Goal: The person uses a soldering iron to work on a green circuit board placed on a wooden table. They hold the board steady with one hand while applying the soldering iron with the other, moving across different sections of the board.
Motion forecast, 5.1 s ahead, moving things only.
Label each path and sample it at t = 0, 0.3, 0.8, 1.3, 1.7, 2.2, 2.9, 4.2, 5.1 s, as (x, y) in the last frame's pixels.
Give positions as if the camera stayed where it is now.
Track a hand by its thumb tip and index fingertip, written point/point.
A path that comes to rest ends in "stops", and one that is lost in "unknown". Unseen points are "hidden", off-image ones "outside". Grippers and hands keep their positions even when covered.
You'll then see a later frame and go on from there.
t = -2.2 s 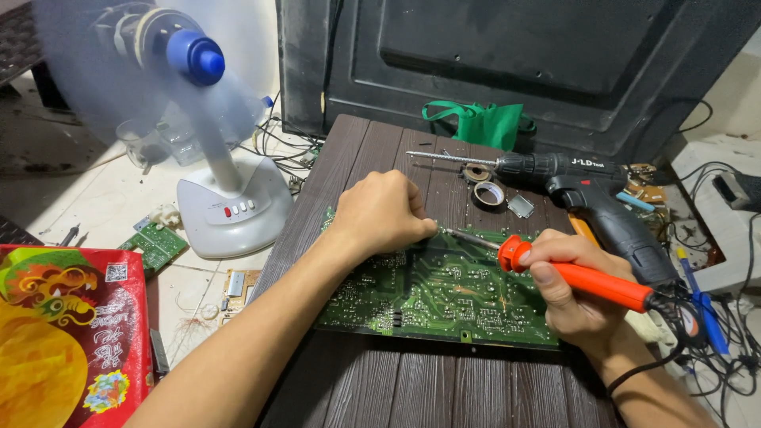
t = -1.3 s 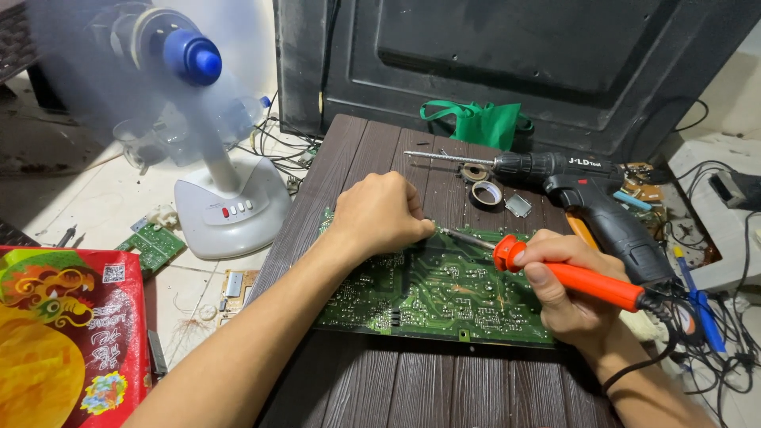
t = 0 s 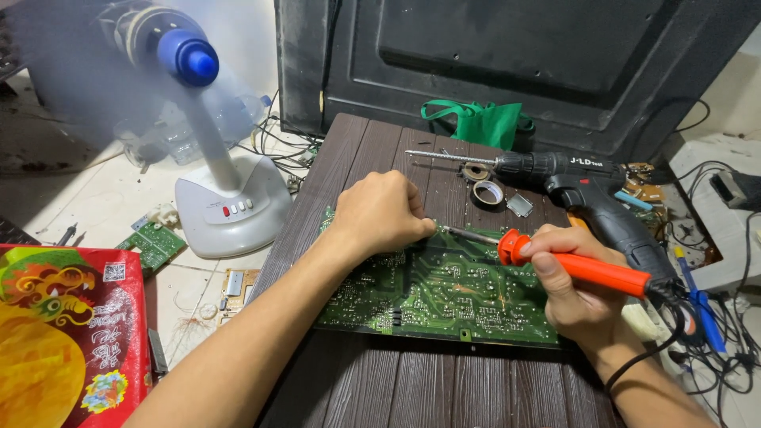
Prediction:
orange-handled soldering iron: (543, 257) (544, 258) (544, 259) (562, 256) (547, 257) (570, 250) (637, 234) hidden (551, 230)
large green circuit board: (438, 285) (438, 285) (438, 285) (447, 285) (439, 286) (442, 277) (468, 282) (466, 282) (438, 278)
left hand: (427, 227)/(414, 227) (427, 227)/(413, 226) (428, 227)/(410, 228) (428, 226)/(415, 223) (423, 227)/(412, 222) (434, 199)/(409, 218) (436, 206)/(416, 213) (439, 217)/(427, 218) (424, 224)/(416, 225)
right hand: (541, 254)/(529, 254) (543, 254)/(530, 255) (543, 255)/(531, 257) (566, 250)/(551, 247) (543, 256)/(533, 242) (565, 242)/(557, 237) (656, 237)/(629, 226) unknown

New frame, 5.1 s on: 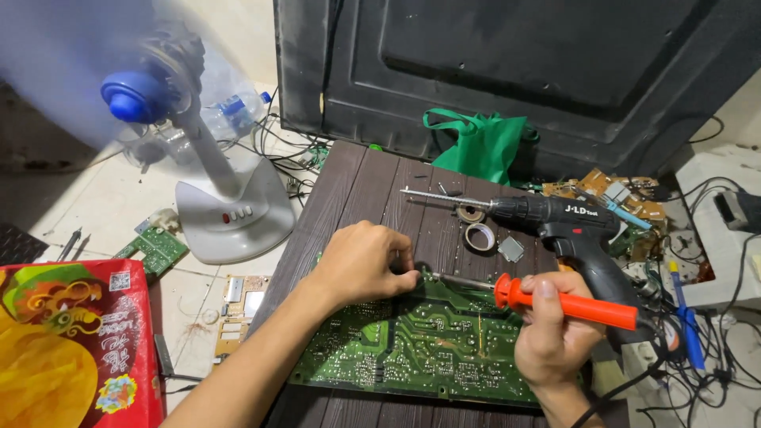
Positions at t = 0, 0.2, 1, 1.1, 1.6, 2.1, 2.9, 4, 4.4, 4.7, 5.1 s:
orange-handled soldering iron: (530, 297) (528, 297) (527, 298) (528, 299) (528, 301) (531, 301) (554, 292) (562, 288) (558, 287) (570, 291) (563, 298)
large green circuit board: (420, 333) (418, 333) (418, 334) (418, 335) (417, 335) (417, 335) (425, 319) (436, 331) (434, 328) (432, 329) (427, 340)
left hand: (410, 277)/(402, 276) (410, 278)/(400, 275) (410, 278)/(400, 276) (410, 278)/(400, 276) (409, 279)/(399, 277) (409, 279)/(399, 276) (413, 276)/(402, 274) (414, 275)/(403, 275) (415, 273)/(403, 271) (423, 256)/(397, 262) (426, 280)/(403, 278)
right hand: (546, 286)/(529, 292) (543, 285)/(527, 292) (542, 286)/(527, 292) (544, 287)/(529, 294) (543, 288)/(527, 296) (545, 291)/(531, 298) (576, 288)/(557, 286) (576, 288)/(559, 278) (573, 289)/(554, 279) (580, 291)/(561, 278) (567, 296)/(554, 284)

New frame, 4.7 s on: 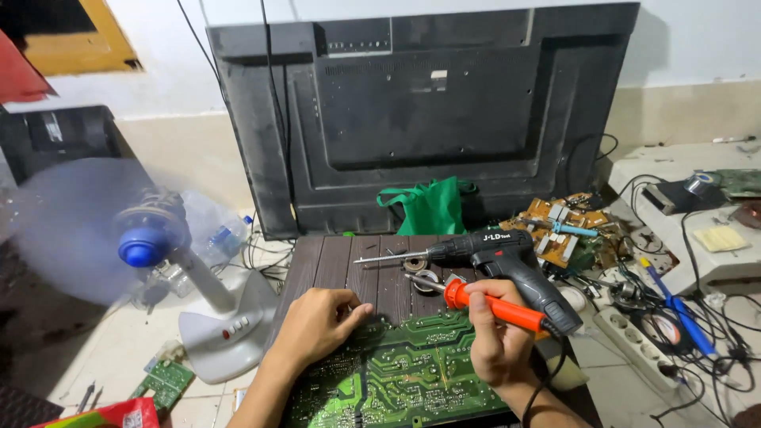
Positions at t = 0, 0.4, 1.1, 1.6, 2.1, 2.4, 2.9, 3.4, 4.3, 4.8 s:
orange-handled soldering iron: (473, 301) (465, 307) (461, 315) (462, 313) (459, 314) (460, 312) (459, 315) (454, 325) (451, 321) (462, 329)
large green circuit board: (395, 370) (392, 380) (398, 376) (394, 395) (391, 393) (391, 399) (388, 401) (395, 391) stops
left hand: (371, 308)/(354, 320) (374, 327)/(360, 331) (416, 406)/(385, 376) outside/(394, 407) outside/(397, 413) outside/(398, 422) outside outside/(390, 424) outside outside
right hand: (477, 298)/(467, 292) (463, 304)/(459, 298) (460, 312)/(453, 309) (461, 308)/(455, 306) (459, 310)/(454, 306) (460, 309)/(456, 305) (457, 309)/(452, 305) (450, 322)/(442, 313) (451, 316)/(442, 314) (467, 313)/(459, 329)

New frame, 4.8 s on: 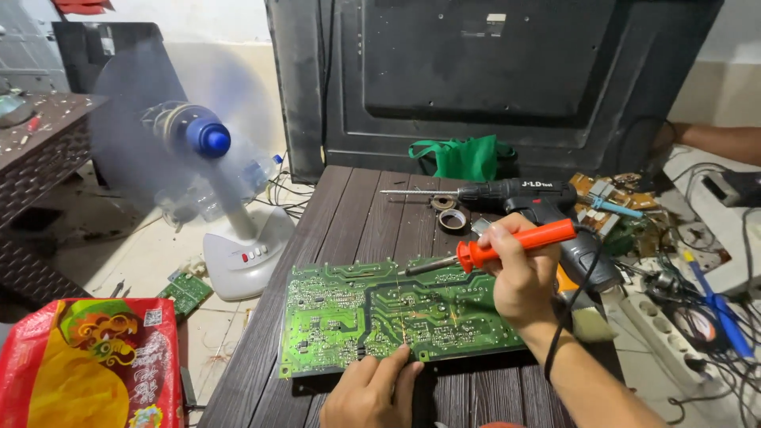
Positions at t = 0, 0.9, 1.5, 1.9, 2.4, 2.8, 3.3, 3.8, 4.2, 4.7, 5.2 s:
orange-handled soldering iron: (490, 250) (494, 271) stops
left hand: (418, 359)/(405, 352) (419, 357)/(410, 353) (419, 362)/(413, 353) (422, 364)/(418, 352) stops
right hand: (498, 232)/(486, 250) (505, 252)/(490, 270) (510, 253)/(495, 269) (506, 253)/(492, 270) stops

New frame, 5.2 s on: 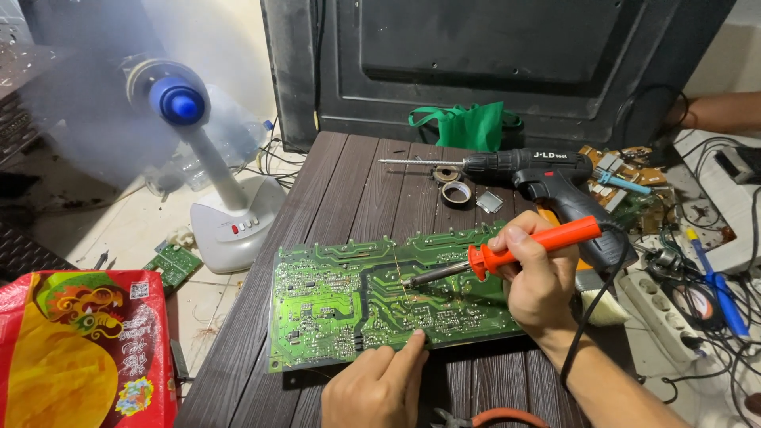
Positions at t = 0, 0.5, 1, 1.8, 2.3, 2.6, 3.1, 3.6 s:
orange-handled soldering iron: (501, 254) (501, 258) (528, 231) (554, 219) (508, 248) (493, 259) (491, 260) (507, 251)
right hand: (515, 234)/(500, 251) (512, 240)/(500, 258) (545, 211)/(536, 227) (578, 199)/(574, 224) (522, 244)/(500, 242) (497, 253)/(480, 258) (499, 253)/(481, 258) (509, 240)/(495, 248)

